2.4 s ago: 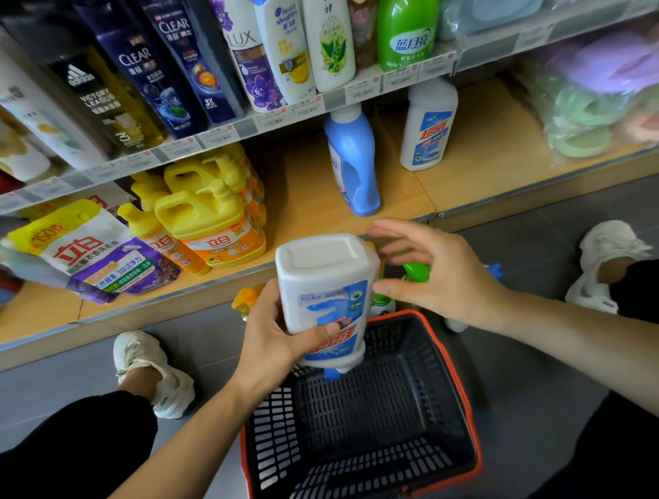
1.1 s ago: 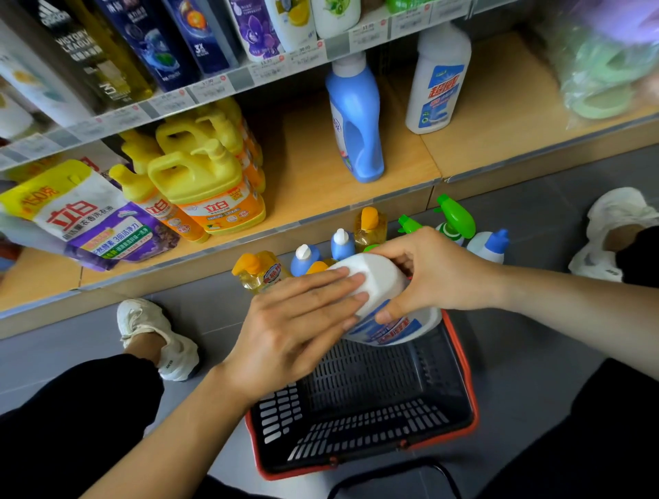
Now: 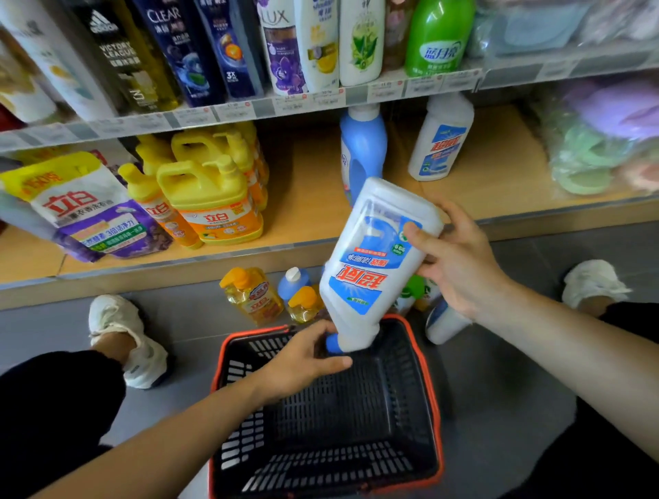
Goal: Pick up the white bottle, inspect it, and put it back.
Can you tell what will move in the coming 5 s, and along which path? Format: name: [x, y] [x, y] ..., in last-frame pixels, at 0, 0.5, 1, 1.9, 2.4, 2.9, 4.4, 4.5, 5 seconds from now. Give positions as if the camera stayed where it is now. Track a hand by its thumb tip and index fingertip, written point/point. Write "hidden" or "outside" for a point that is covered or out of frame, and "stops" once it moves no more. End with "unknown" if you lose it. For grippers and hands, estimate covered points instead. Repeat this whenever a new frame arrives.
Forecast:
white toilet cleaner bottle with blue cap: [375, 262] [332, 230] [292, 227] [305, 255] stops
white toilet cleaner bottle with blue cap: [441, 138] [441, 138] [441, 138] [441, 138] [440, 134] [439, 142] [338, 310] [334, 313] [320, 325]
left hand: [348, 361]/[348, 336] [280, 251]/[277, 239] [276, 195]/[273, 196] [318, 234]/[307, 220] [391, 247]/[374, 224] [383, 245]/[373, 225] [338, 280]/[338, 251] [337, 295]/[337, 259] [340, 347]/[321, 294]
right hand: [408, 230]/[419, 201] [372, 197]/[375, 217] [361, 253]/[359, 233] [406, 208]/[412, 200] [433, 152]/[453, 132] [433, 152]/[460, 137] [362, 322]/[358, 272] [360, 327]/[356, 280] [349, 307]/[346, 286]

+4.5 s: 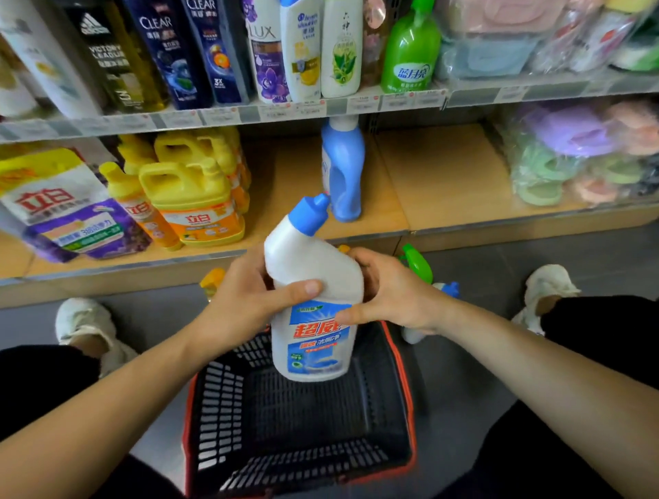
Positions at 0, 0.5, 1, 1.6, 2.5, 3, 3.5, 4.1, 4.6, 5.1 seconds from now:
white toilet cleaner bottle with blue cap: [314, 298] [302, 310] [313, 302] [306, 322] [331, 313] [334, 310] [310, 260] [309, 250] [337, 218] [338, 226]
left hand: [317, 284]/[318, 253] [319, 337]/[302, 290] [330, 335]/[314, 282] [335, 330]/[322, 294] [334, 321]/[333, 290] [335, 306]/[332, 279] [273, 227]/[284, 218] [311, 244]/[298, 231] [313, 279]/[309, 228] [322, 278]/[314, 213]
right hand: [338, 317]/[334, 275] [328, 300]/[326, 281] [328, 294]/[331, 282] [349, 290]/[335, 260] [353, 261]/[352, 242] [359, 257]/[355, 232] [343, 314]/[333, 256] [328, 288]/[334, 243] [363, 234]/[368, 201] [375, 252]/[360, 202]

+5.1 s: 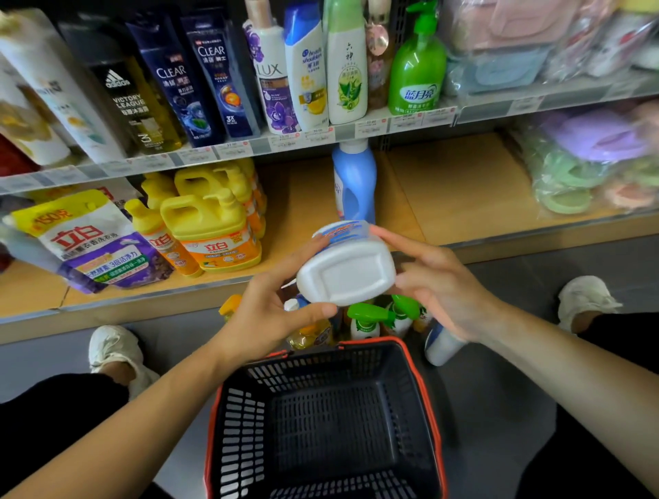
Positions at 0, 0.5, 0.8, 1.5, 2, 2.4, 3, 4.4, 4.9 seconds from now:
white toilet cleaner bottle with blue cap: [346, 262] [353, 267] [358, 278] [377, 300] [364, 292] [363, 293] [372, 295] [452, 350] [443, 355]
left hand: [335, 310]/[325, 243] [338, 293]/[336, 246] [338, 288]/[339, 245] [354, 304]/[366, 286] [338, 279]/[322, 258] [312, 259]/[330, 248] [336, 289]/[325, 240] [446, 341]/[447, 307] [432, 341]/[442, 312]
right hand: [388, 281]/[370, 229] [376, 296]/[374, 230] [374, 292]/[374, 227] [369, 310]/[368, 252] [374, 296]/[376, 244] [372, 297]/[376, 242] [384, 263]/[389, 224] [476, 374]/[484, 311] [445, 373]/[451, 349]

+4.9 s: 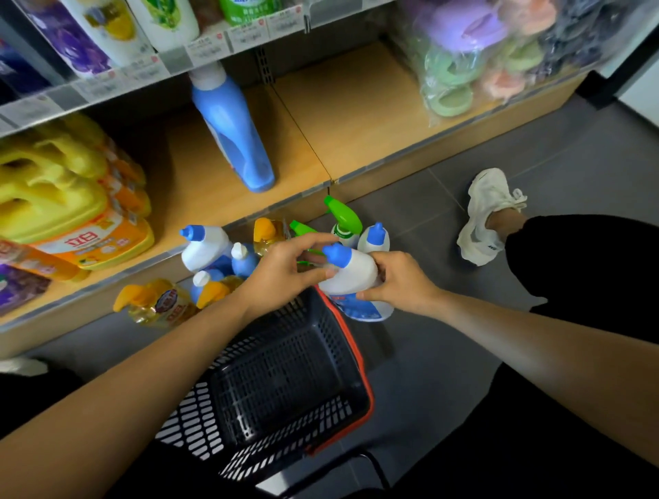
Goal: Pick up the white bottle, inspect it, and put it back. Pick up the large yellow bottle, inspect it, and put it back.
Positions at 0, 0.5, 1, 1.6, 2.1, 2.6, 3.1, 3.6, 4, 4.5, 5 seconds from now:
white toilet cleaner bottle with blue cap: [353, 282] [351, 292] [350, 298] [345, 281] stops
large yellow dish soap jug with pump: [72, 216] [72, 216] [72, 216] [72, 216] [72, 216] [78, 234] [43, 227] [158, 316] [172, 299] [179, 301] [191, 313]
left hand: [332, 274]/[336, 242] [285, 284]/[284, 252] [284, 289]/[283, 253] [171, 266]/[167, 241] [39, 239]/outside [28, 235]/[23, 219] outside [62, 300]/[59, 305] [88, 285]/[83, 287] [122, 280]/[116, 282] [103, 279]/[105, 280]
right hand: [358, 298]/[359, 275] [354, 304]/[361, 282] [350, 306]/[353, 285] [289, 263]/[289, 239] [76, 217]/[62, 177] [75, 208]/[62, 196] [39, 148]/[21, 107] [156, 279]/[151, 248] [194, 259]/[169, 217] [200, 252]/[172, 218] [218, 257]/[183, 216]

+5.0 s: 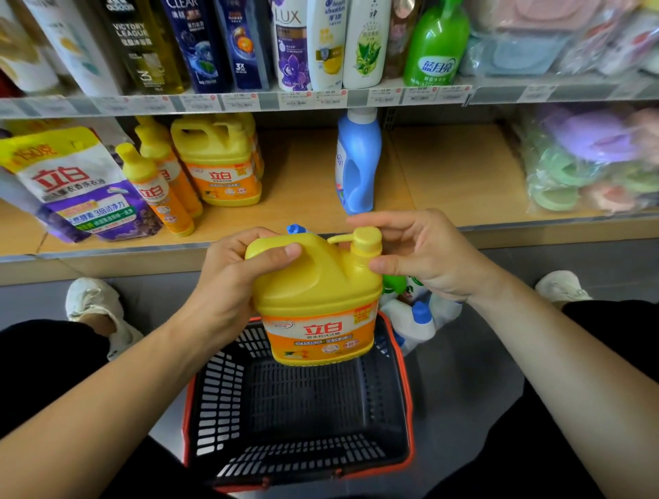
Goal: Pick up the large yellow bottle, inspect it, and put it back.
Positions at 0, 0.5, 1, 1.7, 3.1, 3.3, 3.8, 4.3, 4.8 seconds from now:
large yellow dish soap jug with pump: [317, 300] [340, 307] [338, 307] [334, 306] [330, 226] [326, 216] [326, 232] [317, 279] [307, 268]
left hand: [296, 250]/[287, 250] [292, 233]/[260, 268] [311, 248]/[274, 270] [321, 263]/[308, 267] [306, 287]/[285, 229] [298, 264]/[276, 211] [298, 267]/[272, 196] [307, 280]/[285, 221] [315, 293]/[278, 227]
right hand: [369, 264]/[350, 221] [360, 224]/[351, 224] [350, 228]/[353, 210] [348, 259]/[343, 255] [365, 247]/[380, 199] [359, 262]/[370, 196] [368, 266]/[357, 219] [389, 233]/[357, 276] [366, 246]/[356, 224]

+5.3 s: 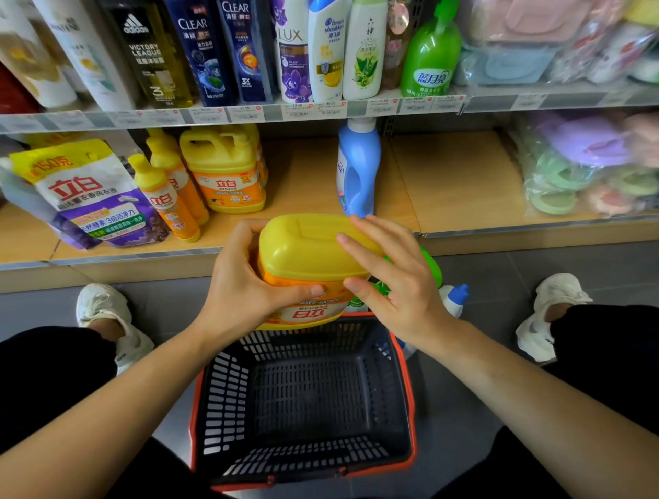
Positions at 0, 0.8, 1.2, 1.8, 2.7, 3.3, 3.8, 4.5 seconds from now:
large yellow dish soap jug with pump: [312, 270] [322, 280] [337, 275] [307, 264] [277, 234] [245, 225] [122, 278] [179, 324]
left hand: [322, 288]/[283, 225] [346, 316]/[315, 246] [346, 316]/[314, 241] [320, 280]/[277, 217] [244, 224]/[204, 198] [238, 289]/[245, 285] [214, 387]/[209, 347] [186, 340]/[183, 340]
right hand: [349, 266]/[346, 231] [314, 284]/[313, 239] [369, 234]/[348, 234] [354, 269]/[348, 252] [315, 310]/[309, 295] [296, 212]/[297, 218] [137, 254]/[147, 255] [195, 299]/[195, 290]

